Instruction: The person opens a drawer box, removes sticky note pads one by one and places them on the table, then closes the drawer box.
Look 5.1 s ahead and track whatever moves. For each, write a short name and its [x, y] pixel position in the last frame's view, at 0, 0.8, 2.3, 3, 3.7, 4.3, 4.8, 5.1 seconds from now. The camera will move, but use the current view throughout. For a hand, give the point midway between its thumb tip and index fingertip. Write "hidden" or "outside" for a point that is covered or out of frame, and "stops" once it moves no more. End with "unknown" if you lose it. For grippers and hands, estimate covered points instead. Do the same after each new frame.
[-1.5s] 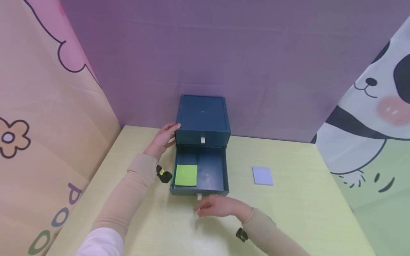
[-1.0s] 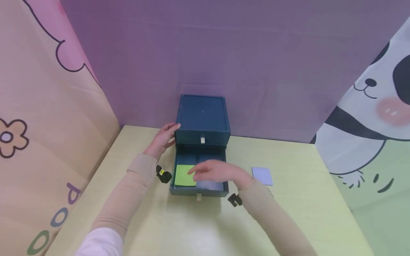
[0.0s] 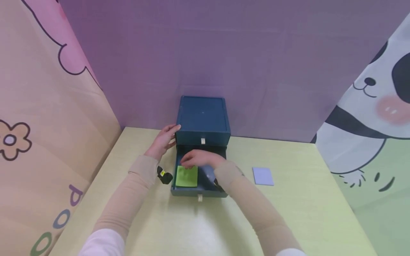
green sticky note pad: [186, 176] [186, 176] [186, 177] [186, 175] [190, 171] [191, 168] [197, 165] [202, 166]
right hand: [182, 165] [190, 171] [192, 173] [193, 171] [195, 165] [198, 160] [204, 156] [209, 157]

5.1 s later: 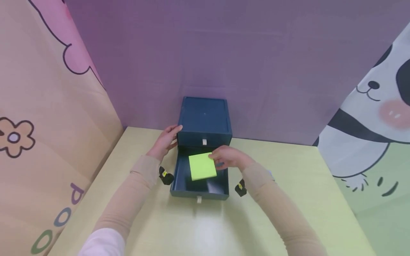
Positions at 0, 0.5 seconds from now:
green sticky note pad: [202, 166] [214, 170]
right hand: [210, 158] [219, 161]

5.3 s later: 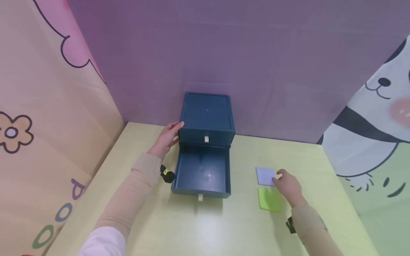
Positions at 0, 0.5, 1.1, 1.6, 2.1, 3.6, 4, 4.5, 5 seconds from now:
right hand: [276, 177] [244, 173] [205, 212] [199, 215] [201, 203] [199, 201] [199, 199] [201, 197] [201, 194]

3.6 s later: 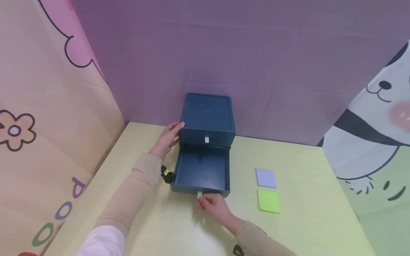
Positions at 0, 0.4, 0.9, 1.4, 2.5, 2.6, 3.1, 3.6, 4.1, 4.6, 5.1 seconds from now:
dark blue drawer with white pull tab: [202, 173] [202, 172] [203, 170] [204, 169] [205, 166] [205, 166] [205, 163] [205, 162] [205, 160] [205, 158] [205, 155]
right hand: [199, 201] [199, 200] [201, 197] [201, 194] [204, 187] [204, 186] [204, 182] [204, 179] [203, 177] [203, 170] [203, 163]

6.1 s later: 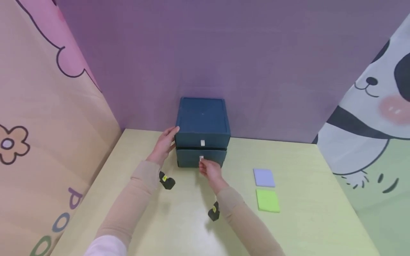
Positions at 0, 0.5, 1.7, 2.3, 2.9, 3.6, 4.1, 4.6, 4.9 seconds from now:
right hand: [201, 161] [201, 159] [202, 160] [205, 172] [208, 174] [204, 166] [201, 165] stops

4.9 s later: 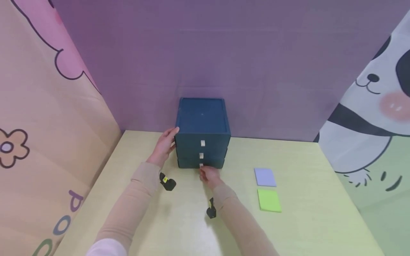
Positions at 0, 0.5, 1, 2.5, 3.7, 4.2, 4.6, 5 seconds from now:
dark blue drawer with white pull tab: [201, 164] [201, 165] [201, 166] [200, 169] [200, 171] [200, 173] stops
right hand: [201, 167] [202, 169] [201, 174] [200, 179] [201, 184] [201, 187] [201, 189] [201, 192]

